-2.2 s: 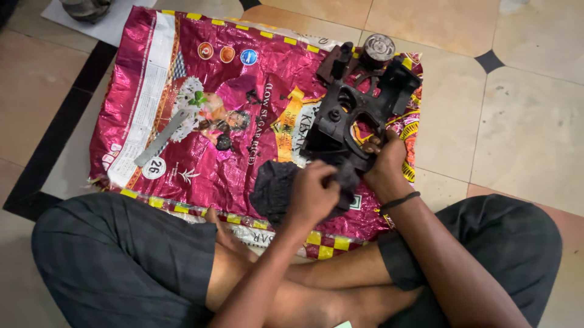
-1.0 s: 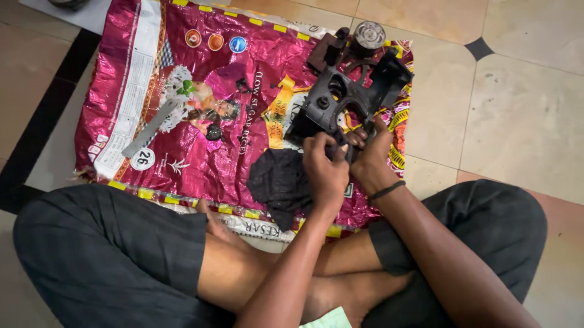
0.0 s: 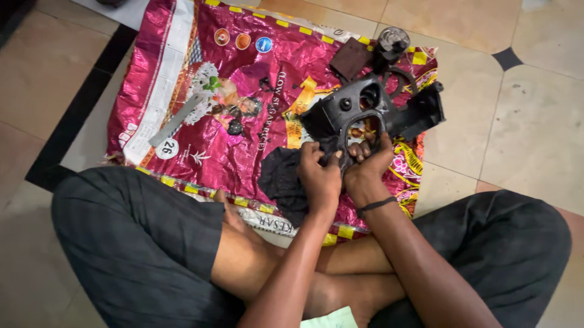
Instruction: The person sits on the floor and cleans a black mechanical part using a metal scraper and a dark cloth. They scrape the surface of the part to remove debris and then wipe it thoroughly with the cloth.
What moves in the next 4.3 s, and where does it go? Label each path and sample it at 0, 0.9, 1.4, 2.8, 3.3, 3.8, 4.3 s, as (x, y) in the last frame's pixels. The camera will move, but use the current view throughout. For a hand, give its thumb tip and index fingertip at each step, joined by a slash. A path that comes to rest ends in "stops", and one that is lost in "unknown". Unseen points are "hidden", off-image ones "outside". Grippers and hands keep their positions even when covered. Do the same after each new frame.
dark cloth: (290, 179) (286, 175) (288, 174) (286, 176) (281, 176) (285, 169) (271, 174)
left hand: (339, 153)/(321, 145) (335, 152)/(328, 151) (311, 136)/(306, 133) (302, 135)/(298, 125) (294, 118)/(290, 117) (294, 118)/(290, 111) (317, 152)/(321, 146)

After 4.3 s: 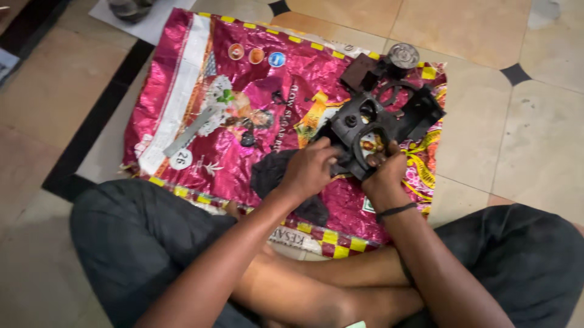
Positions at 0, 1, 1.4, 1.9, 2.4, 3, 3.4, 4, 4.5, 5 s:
dark cloth: (286, 182) (285, 184) (286, 181) (299, 184) (289, 183) (296, 186) (268, 174) (281, 182) (285, 184) (283, 175)
left hand: (331, 161)/(335, 156) (343, 169)/(348, 163) (316, 154)/(311, 145) (333, 166)/(345, 157) (310, 175)/(307, 145) (320, 177)/(326, 159) (249, 133)/(222, 113) (330, 163)/(310, 159) (316, 167)/(312, 155) (334, 161)/(322, 144)
right hand: (392, 143)/(385, 146) (389, 145)/(381, 146) (386, 142)/(380, 143) (388, 143)/(380, 144) (388, 143)/(382, 145) (389, 140)/(385, 142) (393, 136)/(391, 137) (396, 133)/(396, 137) (404, 135)/(402, 139) (405, 130)/(405, 135)

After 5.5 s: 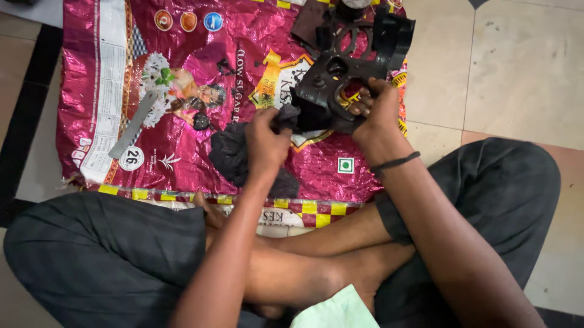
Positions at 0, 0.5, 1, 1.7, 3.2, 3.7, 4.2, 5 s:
dark cloth: (246, 153) (240, 154) (245, 157) (246, 155) (243, 167) (244, 165) (246, 163) (243, 159)
left hand: (288, 128)/(279, 111) (298, 124)/(289, 116) (288, 128)/(282, 115) (288, 129)/(282, 117) (283, 148)/(282, 147) (294, 121)/(274, 117) (288, 130)/(280, 124) (288, 127)/(280, 110)

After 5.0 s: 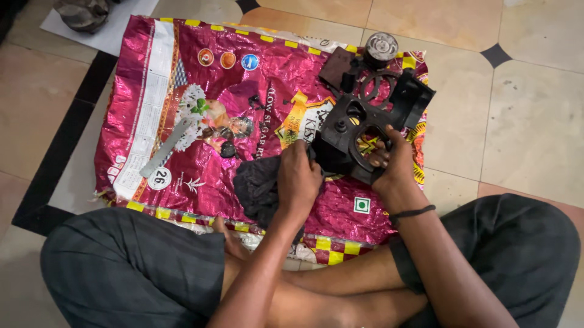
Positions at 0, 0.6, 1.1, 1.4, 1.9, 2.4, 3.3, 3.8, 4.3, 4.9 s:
dark cloth: (268, 190) (270, 188) (269, 189) (276, 183) (282, 181) (283, 179) (283, 170) (281, 176) stops
left hand: (313, 163)/(307, 148) (321, 159)/(315, 141) (307, 160)/(308, 156) (303, 143)/(300, 145) (314, 147)/(307, 139) (311, 141)/(309, 124) (291, 120)/(294, 122) (333, 147)/(325, 134) (340, 158)/(340, 153) (296, 133)/(292, 126)

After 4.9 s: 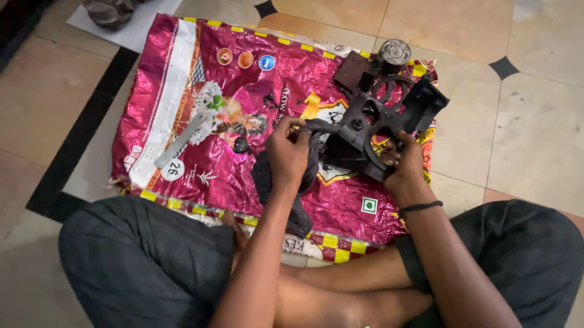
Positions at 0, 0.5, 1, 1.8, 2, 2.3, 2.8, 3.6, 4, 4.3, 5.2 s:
dark cloth: (287, 173) (295, 173) (287, 172) (287, 175) (288, 176) (287, 176) (290, 176) (284, 169) (287, 173) (306, 173) (302, 170)
left hand: (307, 130)/(304, 123) (336, 137)/(330, 130) (319, 127)/(323, 114) (340, 149)/(345, 132) (348, 157)/(355, 140) (347, 164)/(356, 154) (344, 142)/(342, 139) (329, 142)/(324, 141) (356, 160)/(360, 155) (372, 182)/(375, 181) (342, 180)/(336, 140)

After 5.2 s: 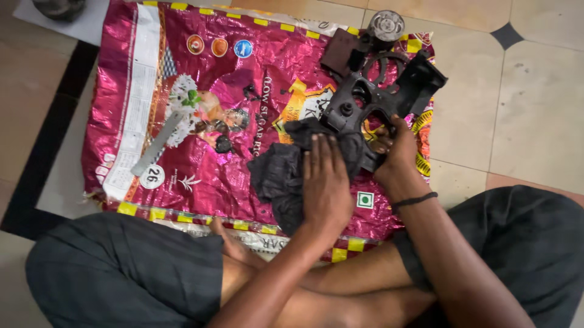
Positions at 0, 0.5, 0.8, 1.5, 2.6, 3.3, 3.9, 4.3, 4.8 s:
dark cloth: (294, 170) (293, 173) (279, 167) (287, 179) (300, 188) (304, 185) (295, 180) (313, 185) (315, 190)
left hand: (338, 178)/(330, 135) (348, 176)/(359, 160) (313, 144)/(308, 125) (332, 152)/(331, 150) (356, 194)/(364, 183) (363, 175)/(368, 165) (325, 164)/(331, 149) (350, 187)/(361, 163) (376, 182)/(371, 178)

